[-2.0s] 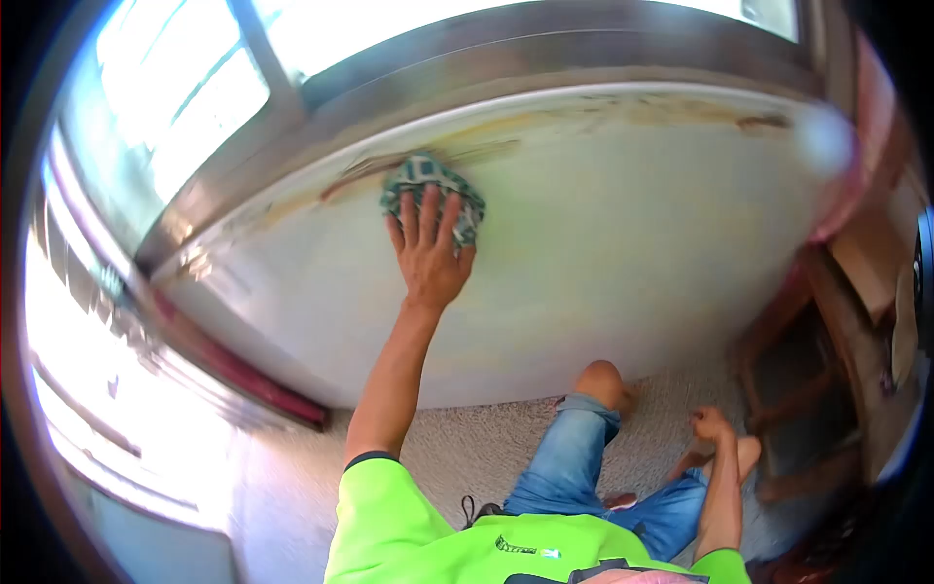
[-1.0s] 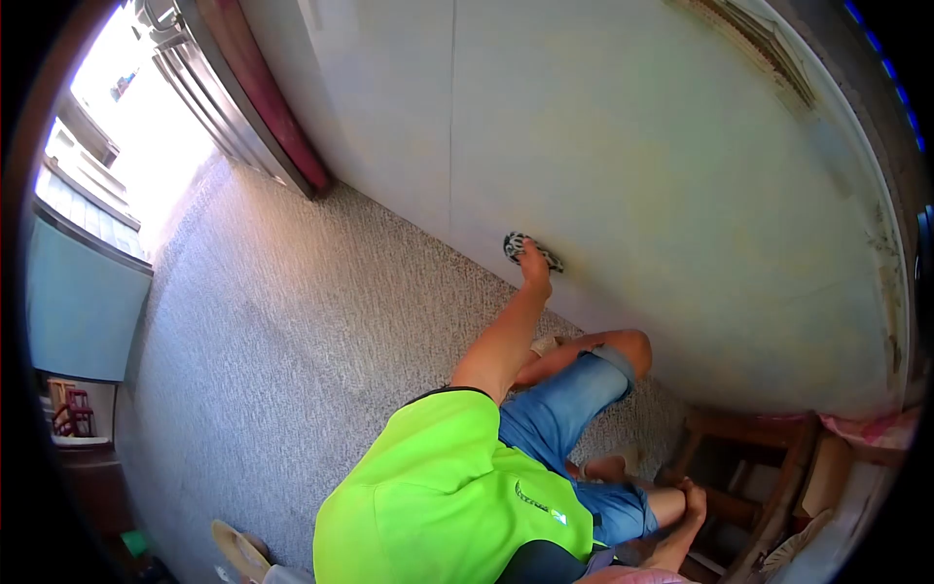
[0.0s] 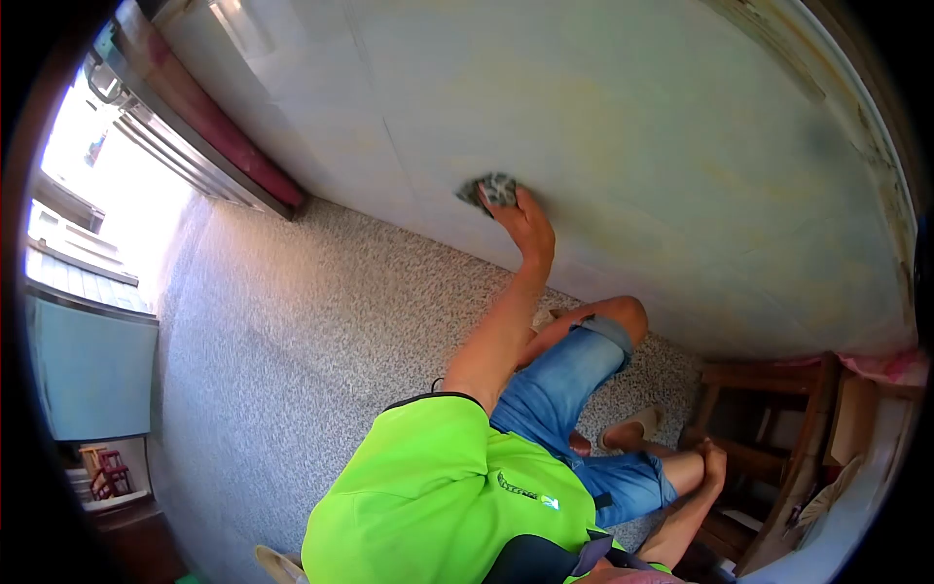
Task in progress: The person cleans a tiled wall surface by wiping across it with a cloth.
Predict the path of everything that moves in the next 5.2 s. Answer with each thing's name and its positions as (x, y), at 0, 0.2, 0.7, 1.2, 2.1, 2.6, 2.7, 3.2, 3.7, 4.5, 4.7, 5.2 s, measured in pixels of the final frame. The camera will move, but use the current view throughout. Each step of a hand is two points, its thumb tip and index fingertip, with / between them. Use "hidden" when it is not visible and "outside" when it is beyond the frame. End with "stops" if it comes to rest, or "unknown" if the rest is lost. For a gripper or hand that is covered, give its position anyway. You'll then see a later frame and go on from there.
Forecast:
green and white patterned cloth: (492, 191) (535, 244) (545, 84) outside outside outside outside (750, 105) outside (745, 124) (733, 233) (561, 9)
left hand: (519, 186)/(488, 180) (524, 220)/(530, 228) (590, 116)/(553, 68) outside outside outside outside (732, 171)/(775, 151) outside (752, 183)/(777, 150) (710, 264)/(742, 254) (614, 54)/outside

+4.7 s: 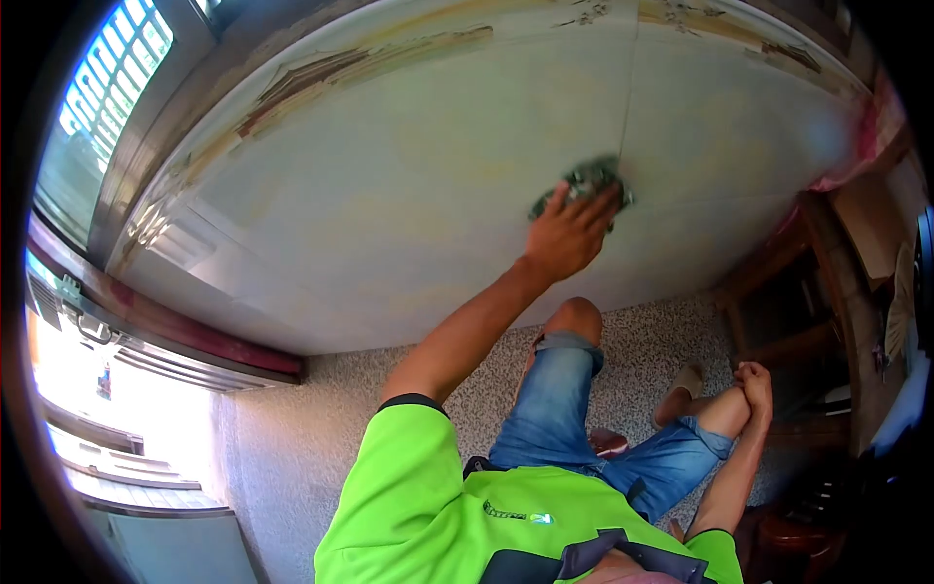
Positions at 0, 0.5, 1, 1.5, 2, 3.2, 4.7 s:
green and white patterned cloth: (588, 187) (298, 172) (610, 207) (721, 118) (645, 145) (636, 155) (754, 139)
left hand: (590, 228)/(608, 198) (354, 163)/(295, 148) (601, 242)/(627, 219) (712, 166)/(741, 141) (628, 190)/(667, 165) (619, 200)/(660, 178) (737, 181)/(765, 163)
right hand: (742, 360)/(738, 363) (741, 361)/(737, 365) (745, 364)/(744, 365) (746, 366)/(745, 369) (739, 364)/(742, 366) (655, 375)/(659, 368) (662, 375)/(664, 369)

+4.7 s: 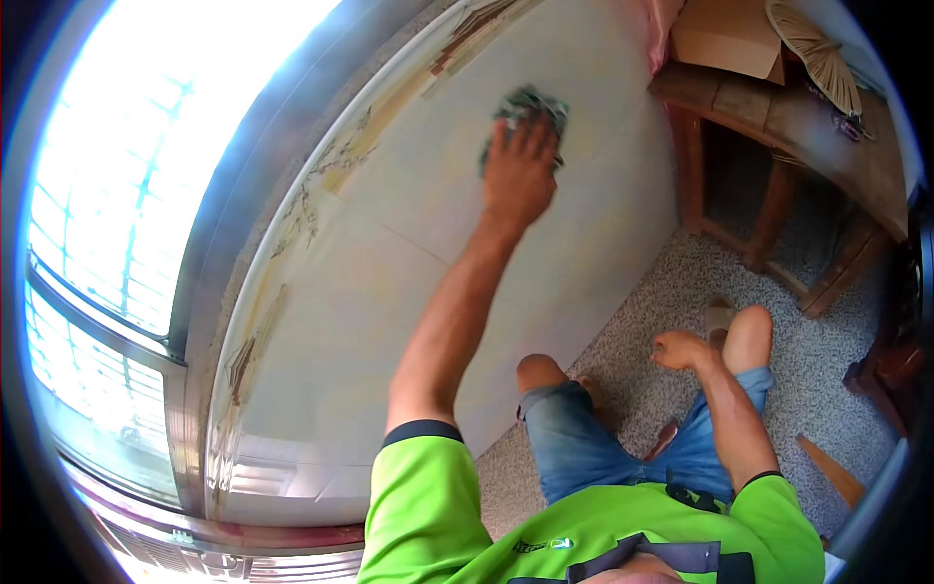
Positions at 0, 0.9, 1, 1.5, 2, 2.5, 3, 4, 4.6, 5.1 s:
green and white patterned cloth: (527, 124) (420, 278) (467, 269) (537, 58) (624, 103) (430, 195) (277, 439) (506, 320) (620, 361) (617, 335)
left hand: (548, 171)/(554, 130) (458, 294)/(439, 262) (496, 296)/(488, 262) (561, 102)/(567, 63) (629, 139)/(637, 113) (463, 237)/(463, 189) (291, 415)/(265, 428) (475, 318)/(485, 302) (622, 373)/(610, 342) (543, 370)/(534, 349)
right hand: (654, 356)/(658, 346) (655, 360)/(659, 349) (655, 360)/(659, 350) (644, 288)/(645, 279) (655, 283)/(659, 281) (649, 305)/(653, 299) (664, 321)/(668, 319) (659, 329)/(662, 322) (628, 344)/(618, 343) (632, 307)/(622, 307)

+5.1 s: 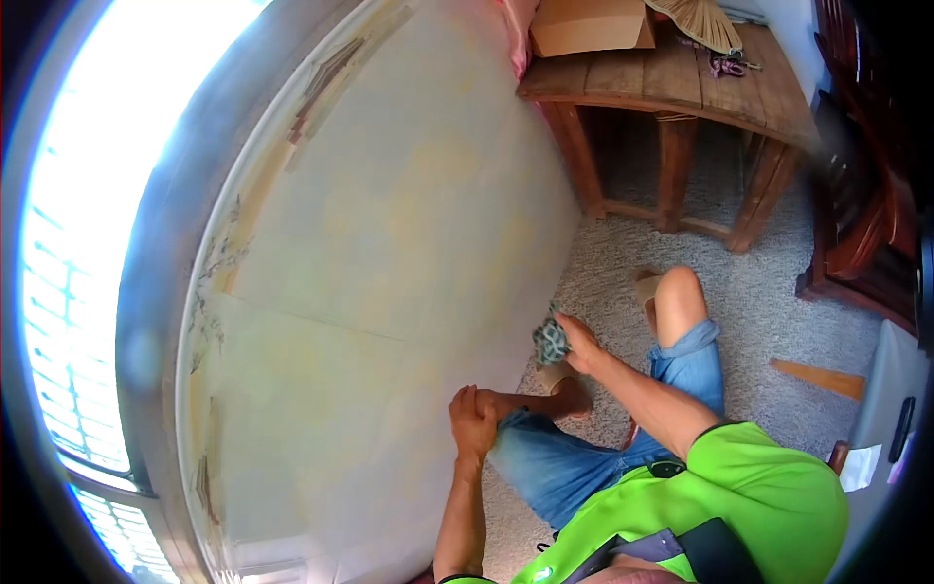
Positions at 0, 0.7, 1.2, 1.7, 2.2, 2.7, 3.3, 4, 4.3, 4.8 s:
green and white patterned cloth: (550, 342) (514, 146) (525, 297) (466, 242) (389, 99) (476, 190) (458, 45) (240, 295) (298, 91) (212, 292)
right hand: (556, 310)/(547, 313) (506, 142)/(518, 124) (522, 277)/(532, 281) (458, 225)/(468, 216) (372, 137)/(380, 91) (467, 178)/(482, 156) (440, 25)/(450, 4) (278, 341)/(226, 310) (294, 136)/(294, 83) (246, 330)/(201, 287)

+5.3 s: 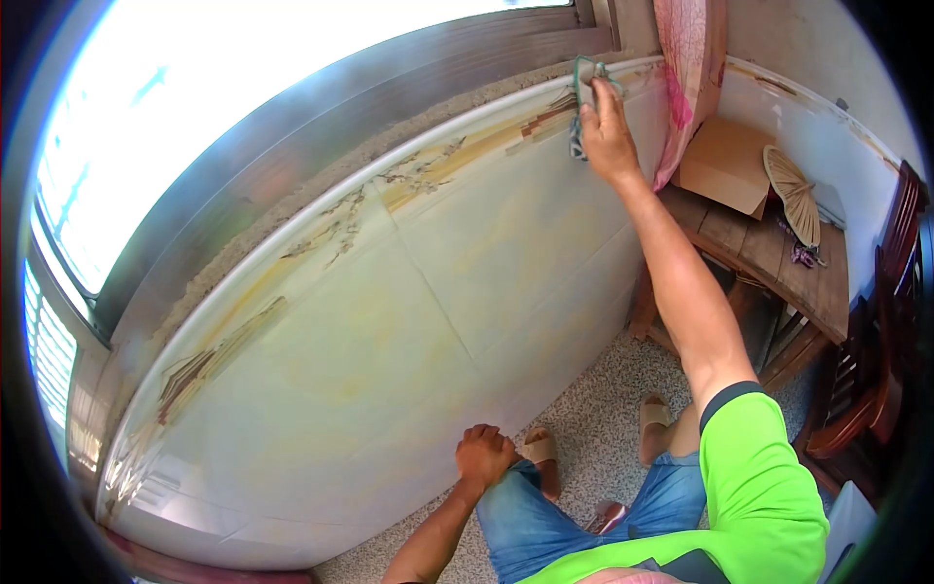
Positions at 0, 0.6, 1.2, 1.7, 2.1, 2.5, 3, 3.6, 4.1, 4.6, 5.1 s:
green and white patterned cloth: (590, 102) (502, 134) (579, 194) (395, 343) (547, 351) (496, 394) (480, 239) (627, 384) (630, 409) (624, 414) (523, 441)
left hand: (504, 436)/(498, 432) (508, 435)/(502, 431) (509, 436)/(502, 432) (500, 439)/(493, 436) (501, 433)/(496, 431) (498, 436)/(491, 429) (503, 434)/(497, 426) (507, 441)/(500, 433) (506, 442)/(498, 429) (535, 455)/(526, 436) (522, 439)/(507, 423)
right hand: (584, 100)/(595, 72) (494, 184)/(489, 130) (563, 204)/(585, 175) (404, 378)/(374, 363) (551, 336)/(559, 335) (503, 371)/(498, 371) (469, 286)/(465, 245) (631, 371)/(623, 371) (634, 404)/(623, 399) (622, 401)/(616, 400) (600, 413)/(581, 404)

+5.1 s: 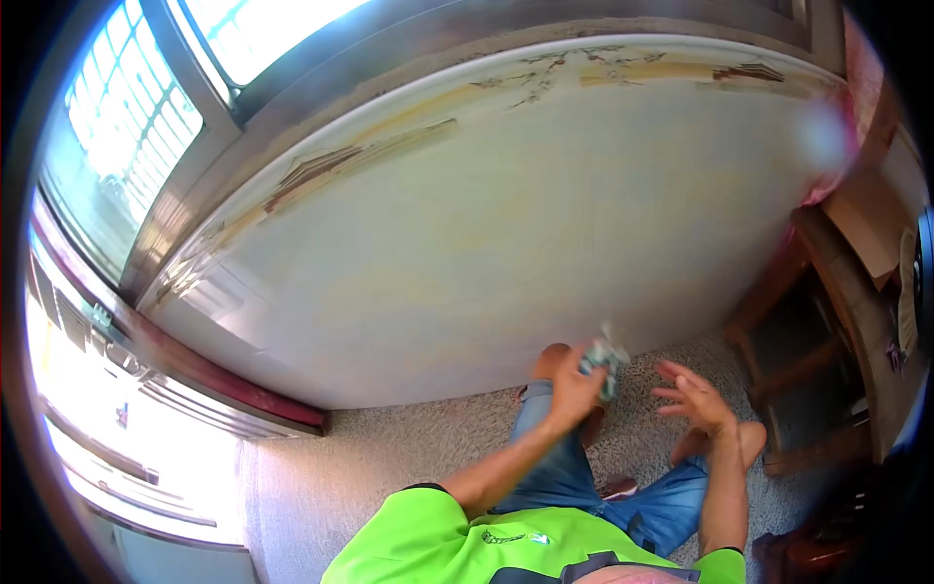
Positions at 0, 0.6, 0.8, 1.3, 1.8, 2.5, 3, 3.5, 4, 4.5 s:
green and white patterned cloth: (603, 364) (510, 199) (366, 209) (367, 349) (416, 243) (652, 189) (708, 213) (700, 109) (603, 165) (623, 252)
left hand: (603, 361)/(597, 339) (541, 246)/(535, 205) (418, 234)/(390, 201) (360, 333)/(349, 342) (474, 240)/(426, 223) (630, 229)/(656, 204) (688, 243)/(709, 225) (680, 168)/(712, 139) (577, 222)/(611, 194) (596, 286)/(621, 265)
right hand: (680, 375)/(666, 359) (704, 392)/(706, 390) (703, 396)/(704, 396) (704, 394)/(707, 394) stops

